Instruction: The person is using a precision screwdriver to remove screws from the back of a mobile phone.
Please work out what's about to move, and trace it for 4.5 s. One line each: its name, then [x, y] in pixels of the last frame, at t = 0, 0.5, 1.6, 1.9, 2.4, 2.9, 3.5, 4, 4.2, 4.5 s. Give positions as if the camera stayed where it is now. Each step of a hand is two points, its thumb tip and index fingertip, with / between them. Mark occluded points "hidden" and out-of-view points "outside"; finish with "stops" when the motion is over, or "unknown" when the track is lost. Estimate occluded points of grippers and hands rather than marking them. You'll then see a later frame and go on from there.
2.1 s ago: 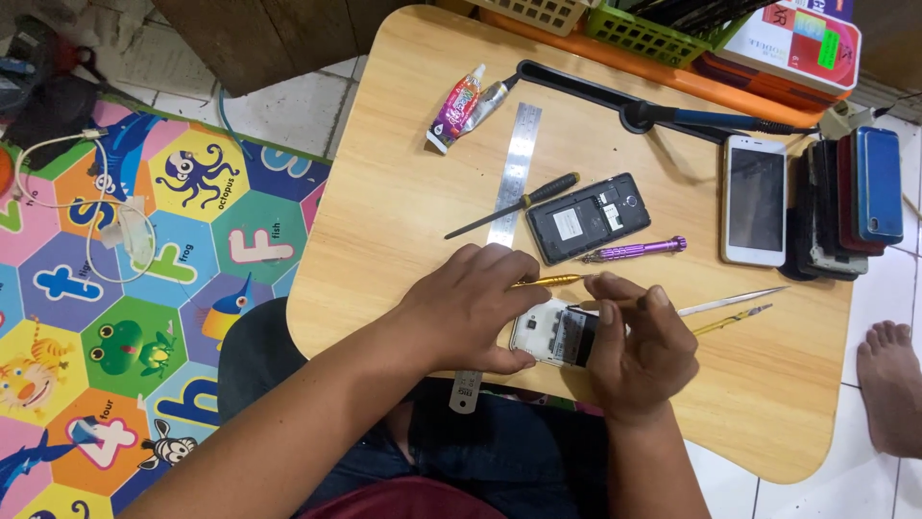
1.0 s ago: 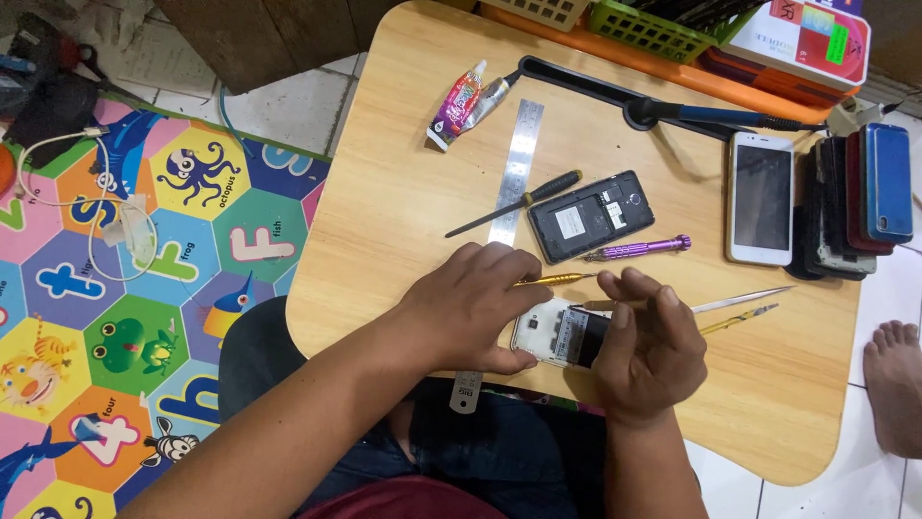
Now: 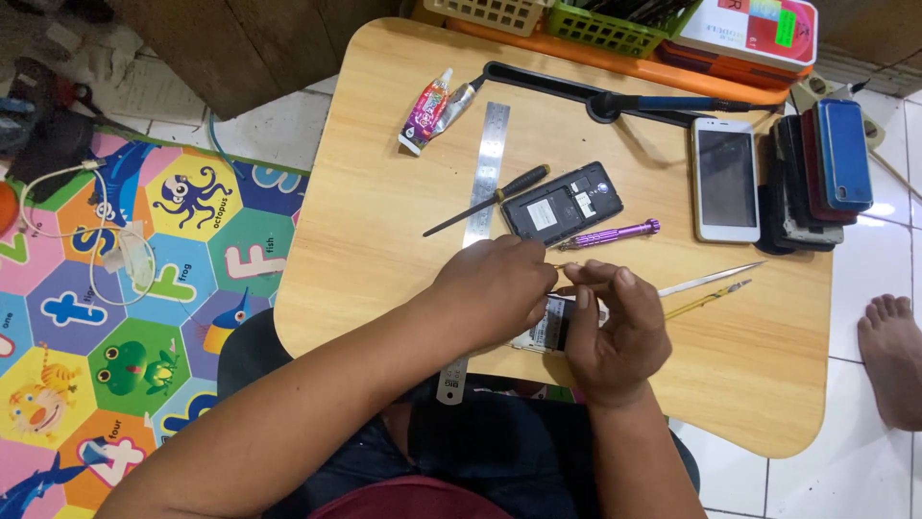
gold precision screwdriver: [559, 267] hidden hidden hidden hidden hidden [523, 271] [522, 266] [517, 266] [509, 265]
slim rose-gold screwdriver with black cap: [571, 290] [594, 289] [603, 293] [612, 294] [616, 286] [617, 284] [651, 273] [638, 269] [632, 266] [602, 270]
left hand: [538, 292]/[535, 290] [547, 300]/[548, 288] [547, 302]/[547, 295] [544, 297]/[545, 289] [534, 293]/[535, 286] [542, 292]/[543, 286] [475, 228]/[475, 213] [489, 275]/[483, 272] [478, 271]/[476, 272] [470, 258]/[465, 270]
right hand: [587, 288]/[625, 269] [580, 287]/[616, 272] [592, 294]/[618, 271] [619, 290]/[654, 275] [638, 282]/[679, 258] [636, 280]/[676, 258] [680, 272]/[728, 253] [653, 259]/[701, 244] [635, 255]/[683, 236] [612, 250]/[620, 234]

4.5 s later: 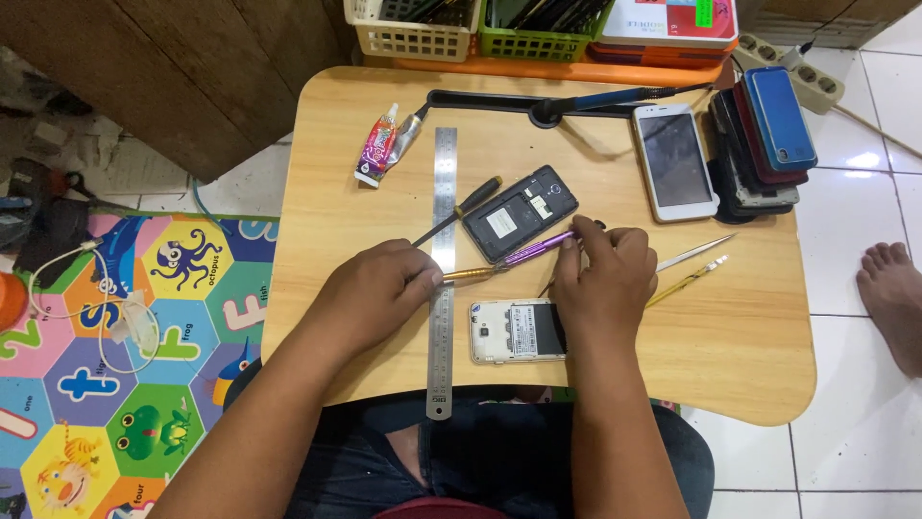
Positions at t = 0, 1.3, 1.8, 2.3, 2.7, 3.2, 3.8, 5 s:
gold precision screwdriver: [468, 274] [474, 340] [571, 357] [576, 283] [565, 287] [520, 294] [506, 288] [522, 280]
slim rose-gold screwdriver with black cap: [565, 264] [567, 245] stops
left hand: [432, 273]/[432, 285] [442, 354]/[455, 344] [513, 410]/[507, 348] [488, 363]/[484, 300] stops

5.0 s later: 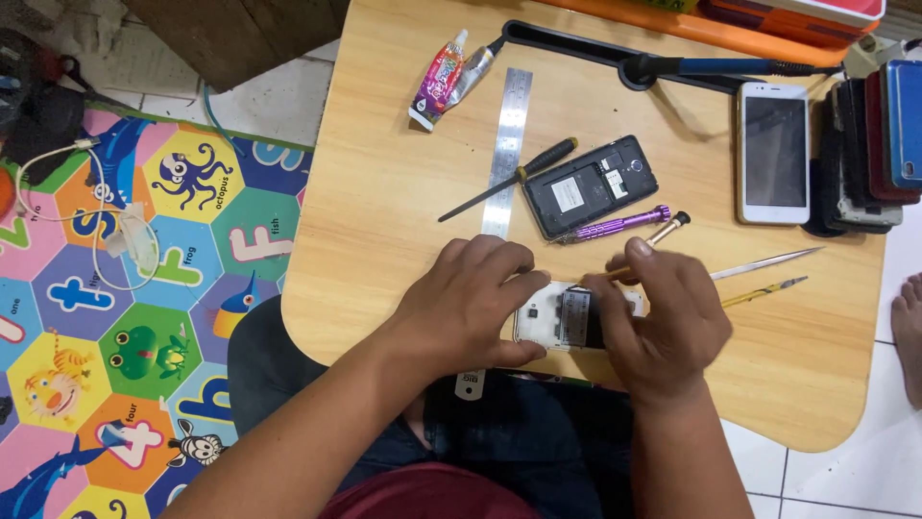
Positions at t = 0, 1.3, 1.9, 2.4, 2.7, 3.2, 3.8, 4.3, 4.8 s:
gold precision screwdriver: [611, 275] [622, 279] [630, 273] [627, 273] [632, 264] [689, 330] [586, 357] [560, 364] [538, 354]
left hand: [538, 352]/[538, 280] [537, 348]/[520, 273] [541, 351]/[517, 283] [524, 352]/[527, 282] [522, 348]/[528, 284] [511, 347]/[537, 283] stops
right hand: [599, 273]/[630, 236] [620, 279]/[652, 239] [617, 278]/[658, 235] [610, 276]/[657, 233] [621, 270]/[674, 218] [684, 333]/[775, 305] [579, 366]/[624, 349] [560, 372]/[588, 361] [553, 362]/[567, 352]

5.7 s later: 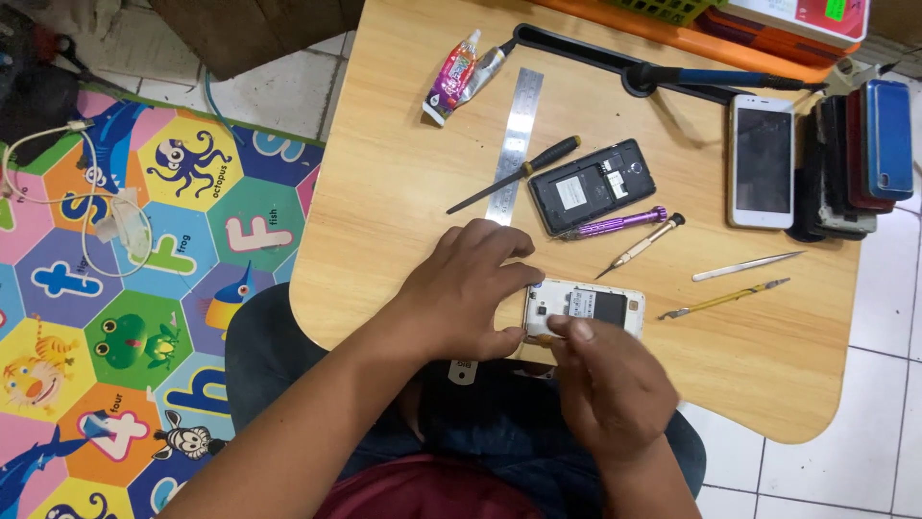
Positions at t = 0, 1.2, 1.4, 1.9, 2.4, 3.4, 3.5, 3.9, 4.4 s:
gold precision screwdriver: [547, 339] [576, 349] [578, 356] [569, 353] [556, 358] [559, 359] [562, 354] [564, 358] [557, 354]
left hand: [519, 335]/[536, 277] [535, 296]/[543, 280] [535, 297]/[544, 281] [534, 298]/[541, 281] [534, 297]/[539, 282] [535, 302]/[539, 282] stops
right hand: [566, 344]/[575, 328] [579, 337]/[583, 321] [579, 347]/[580, 330] [572, 347]/[572, 329] [556, 359]/[562, 339] [574, 350]/[571, 335] [576, 347]/[570, 327] [565, 350]/[563, 317] [538, 381]/[558, 350]

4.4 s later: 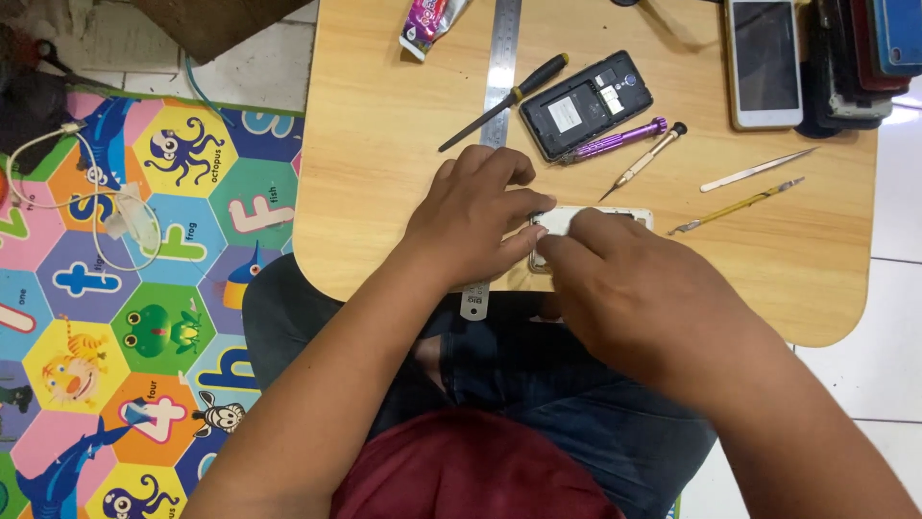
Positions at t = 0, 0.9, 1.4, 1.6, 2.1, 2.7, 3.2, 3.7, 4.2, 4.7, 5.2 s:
gold precision screwdriver: [563, 264] [554, 268] [561, 263] [552, 264] [548, 268] [546, 266] [550, 267] [567, 268] [651, 243] [740, 181] [689, 149]
left hand: [539, 232]/[547, 206] [537, 233]/[543, 206] [536, 233]/[543, 204] [536, 232]/[542, 205] [537, 232]/[544, 205] [537, 231]/[544, 207] [537, 232]/[543, 204] [537, 232]/[544, 204] [536, 232]/[545, 201] [535, 248]/[547, 205] [535, 274]/[550, 202]
right hand: [549, 299]/[565, 263] [581, 289]/[575, 255] [577, 266]/[601, 249] [573, 268]/[574, 241] [575, 283]/[556, 255] [570, 284]/[557, 257] [572, 284]/[572, 264] [558, 294]/[561, 262] [641, 254]/[665, 223] [726, 201]/[723, 185] [662, 191]/[662, 177]

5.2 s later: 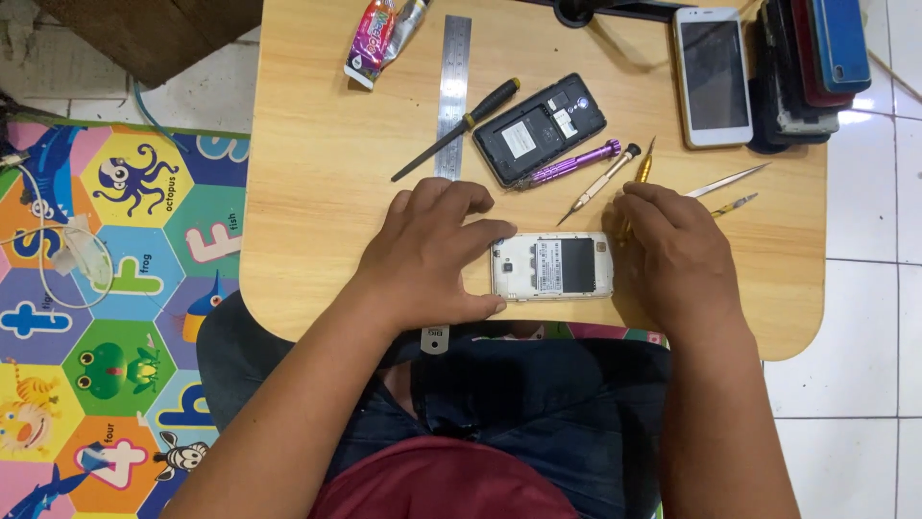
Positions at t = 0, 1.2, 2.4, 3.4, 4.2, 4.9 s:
gold precision screwdriver: [643, 176] [632, 194] stops
purple precision screwdriver: [572, 164] [602, 224] [572, 374] [559, 311] [564, 313] [537, 317]
left hand: [496, 306]/[508, 232] [499, 287]/[506, 225] [519, 353]/[515, 364] [485, 306]/[497, 243] [486, 301]/[497, 241] [487, 298]/[497, 242]
right hand: [619, 217]/[618, 204] [627, 238]/[611, 225] [594, 385]/[592, 359] [559, 314]/[572, 296] [566, 314]/[578, 303] [516, 311]/[544, 305]

